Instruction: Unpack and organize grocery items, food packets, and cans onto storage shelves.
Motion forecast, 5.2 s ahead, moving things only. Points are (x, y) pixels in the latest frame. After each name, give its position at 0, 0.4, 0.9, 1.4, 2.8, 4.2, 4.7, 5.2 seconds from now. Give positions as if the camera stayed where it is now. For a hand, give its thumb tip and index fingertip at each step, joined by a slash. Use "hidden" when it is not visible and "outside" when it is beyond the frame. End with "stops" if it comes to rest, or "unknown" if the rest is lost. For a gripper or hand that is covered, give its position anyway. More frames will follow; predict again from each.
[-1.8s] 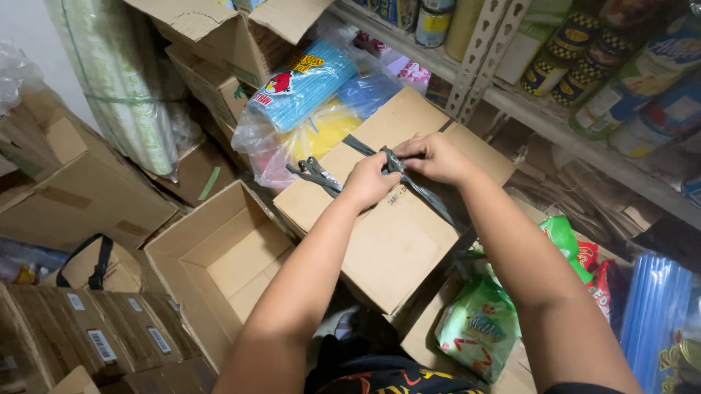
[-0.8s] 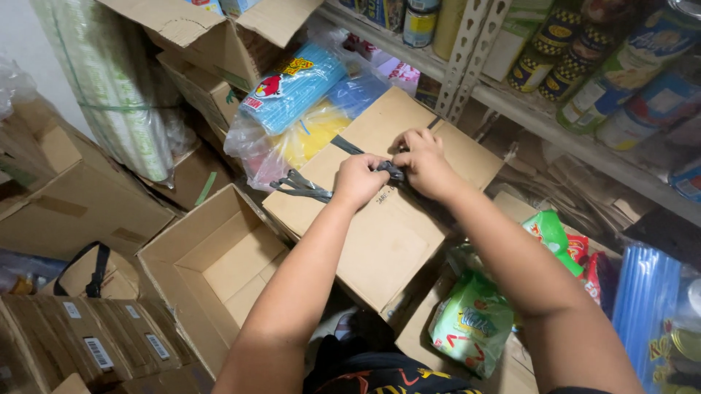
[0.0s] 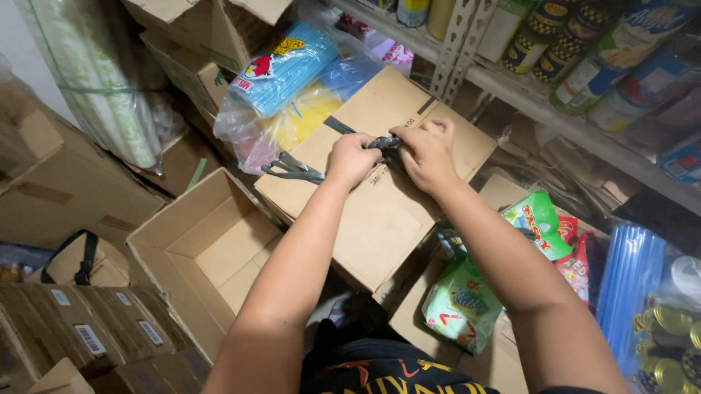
black plastic twine: (386, 144) (387, 149) (391, 144) (389, 145) (396, 157) (394, 154) (388, 154) (404, 161)
left hand: (376, 155)/(381, 148) (375, 157)/(375, 157) (385, 146)/(381, 146) (375, 152)/(379, 146) (378, 159)/(381, 151) (380, 206)/(377, 208) (277, 82)/(285, 72) (359, 7)/outside
right hand: (401, 149)/(393, 131) (406, 146)/(409, 140) (407, 130)/(405, 128) (405, 112)/(407, 112) (448, 155)/(439, 144) (417, 110)/(407, 104) (444, 185)/(444, 163) (428, 236)/(427, 219)

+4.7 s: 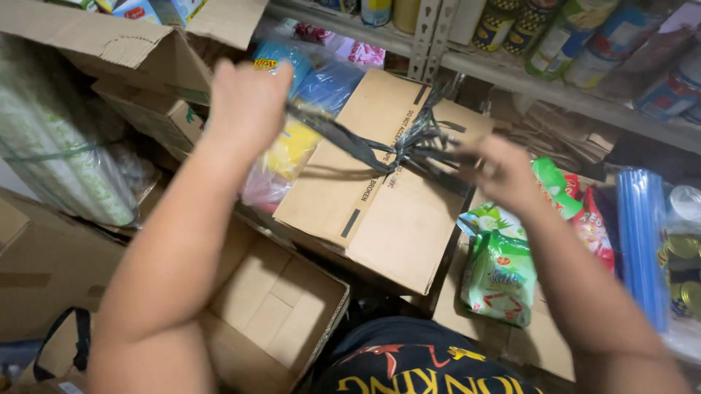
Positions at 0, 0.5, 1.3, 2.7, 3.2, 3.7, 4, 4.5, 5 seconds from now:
black plastic twine: (401, 153) (406, 157) (413, 152) (411, 165) (411, 163) (405, 161) (398, 158) stops
left hand: (271, 100)/(278, 88) (335, 7)/outside (373, 186)/(368, 170) (278, 222)/(275, 230) (290, 173)/(306, 189) (262, 162)/(261, 156) (270, 196)/(263, 190) (286, 253)/(266, 230) (277, 251)/(272, 221)
right hand: (459, 174)/(457, 151) (455, 228)/(452, 211) (454, 231)/(447, 217) (451, 228)/(445, 213) (451, 229)/(447, 215) (473, 180)/(473, 167) (431, 123)/(431, 106) (421, 120)/(422, 110) (420, 84)/(428, 73)

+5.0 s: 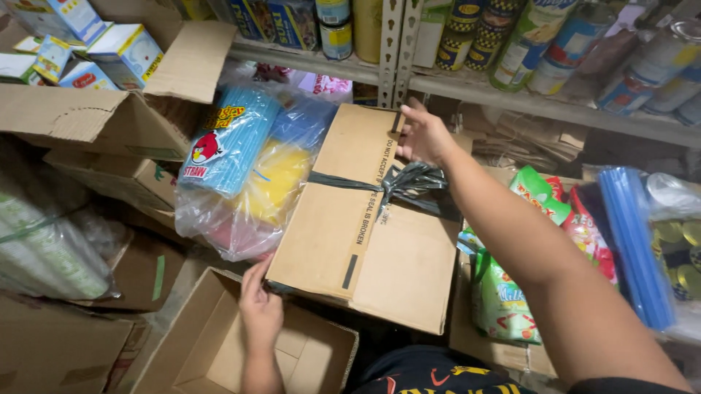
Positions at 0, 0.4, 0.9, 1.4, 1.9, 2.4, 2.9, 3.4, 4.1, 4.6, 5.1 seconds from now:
black plastic twine: (390, 186) (389, 178) (396, 176) (396, 177) (394, 184) (411, 180) stops
blue Royal straw pack: (635, 246) (635, 246) (635, 246) (635, 246) (635, 246) (635, 246) (635, 246) (635, 246) (635, 246) (635, 246) (660, 228)
left hand: (276, 288)/(268, 257) (261, 271)/(261, 262) (277, 256)/(280, 238) (264, 273)/(256, 255) (259, 298)/(248, 283) (239, 276)/(272, 270) (281, 229)/(287, 224) (288, 232)/(292, 231) (526, 309)/(532, 293) (679, 374)/(680, 353) (700, 307)/(684, 275)
right hand: (402, 108)/(408, 96) (430, 122)/(427, 110) (440, 195)/(434, 163) (427, 202)/(420, 176) (442, 206)/(430, 194) (456, 205)/(462, 183) (494, 229)/(508, 208) (514, 249)/(522, 229) (650, 298)/(650, 285) outside outside

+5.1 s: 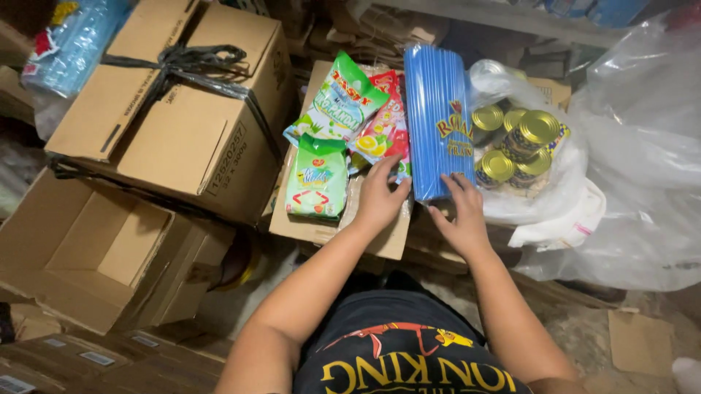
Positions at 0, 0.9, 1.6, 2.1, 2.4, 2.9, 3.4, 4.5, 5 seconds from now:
blue Royal straw pack: (440, 123) (415, 99) (399, 177) (646, 139) (611, 135) (598, 148) (577, 128) (554, 155) (554, 155)
yellow and blue checkered can: (535, 131) (535, 131) (535, 131) (535, 131) (535, 131) (535, 131) (535, 131) (504, 127) (436, 198)
left hand: (408, 180)/(399, 154) (412, 127)/(382, 100) (355, 220)/(351, 196) (367, 217)/(367, 199) (432, 233)/(436, 216) (426, 224)/(423, 222) (431, 240)/(437, 219) (427, 240)/(443, 199) (446, 229)/(430, 185)
right hand: (431, 210)/(445, 175) (467, 194)/(481, 169) (436, 211)/(438, 176) (626, 198)/outside (601, 191)/(680, 149) (625, 183)/(672, 154) (595, 160)/(623, 127) (484, 138)/(526, 101) (431, 217)/(438, 162)

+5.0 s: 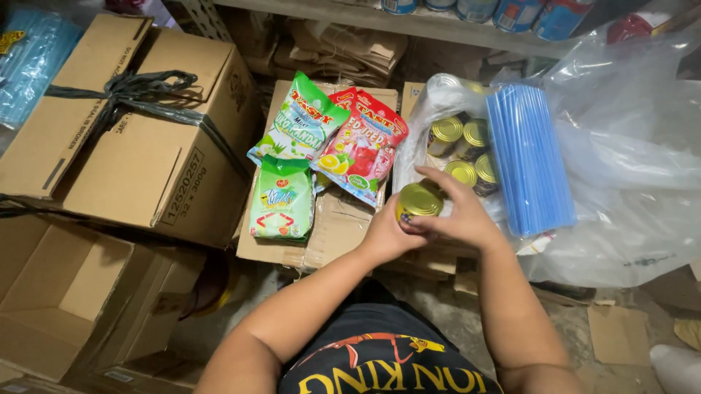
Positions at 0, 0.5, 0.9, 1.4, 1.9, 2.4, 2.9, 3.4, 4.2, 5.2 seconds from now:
yellow and blue checkered can: (419, 206) (405, 227) (408, 230) (385, 236) (233, 295) outside (37, 276) (85, 256) outside hidden
yellow and blue checkered can: (460, 176) (455, 175) (448, 179) (439, 187) (428, 176) (42, 353) outside (31, 319) outside (59, 242)
left hand: (430, 236)/(413, 193) (419, 238)/(414, 211) (422, 245)/(415, 216) (402, 251)/(391, 213) (270, 299)/(253, 258) (52, 336)/outside (69, 261)/(27, 272) (106, 250)/(78, 254) (79, 286)/(49, 259) (102, 243)/(63, 247)
right hand: (415, 225)/(419, 171) (442, 187)/(460, 156) (438, 198)/(444, 166) (435, 201)/(440, 165) (425, 178)/(467, 145) (125, 334)/(75, 290) (50, 328)/outside (100, 310)/(60, 300) (46, 291)/outside (61, 290)/(43, 277)

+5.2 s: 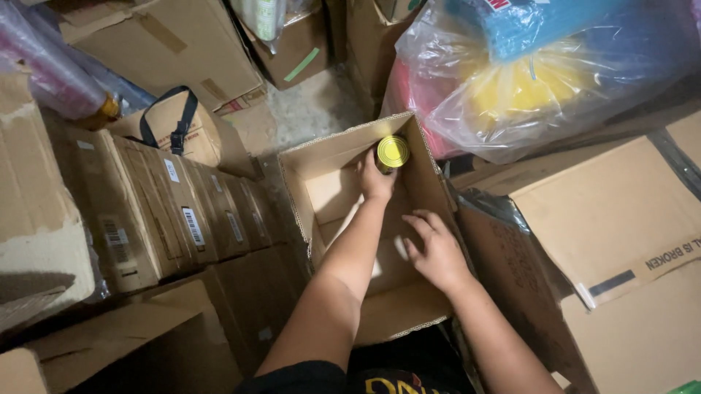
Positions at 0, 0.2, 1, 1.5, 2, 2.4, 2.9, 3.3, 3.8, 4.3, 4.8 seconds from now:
yellow and blue checkered can: outside outside outside outside outside outside outside outside outside (444, 209) (346, 162)
yellow and blue checkered can: outside outside outside outside outside outside outside outside outside outside (422, 265)
left hand: (396, 169)/(372, 146) (384, 161)/(361, 150) outside outside outside outside outside outside outside (488, 269)/(465, 218) (366, 171)/(330, 158)
right hand: (406, 243)/(405, 218) (406, 254)/(403, 226) outside outside outside outside outside outside outside outside/(665, 389) (405, 297)/(435, 231)

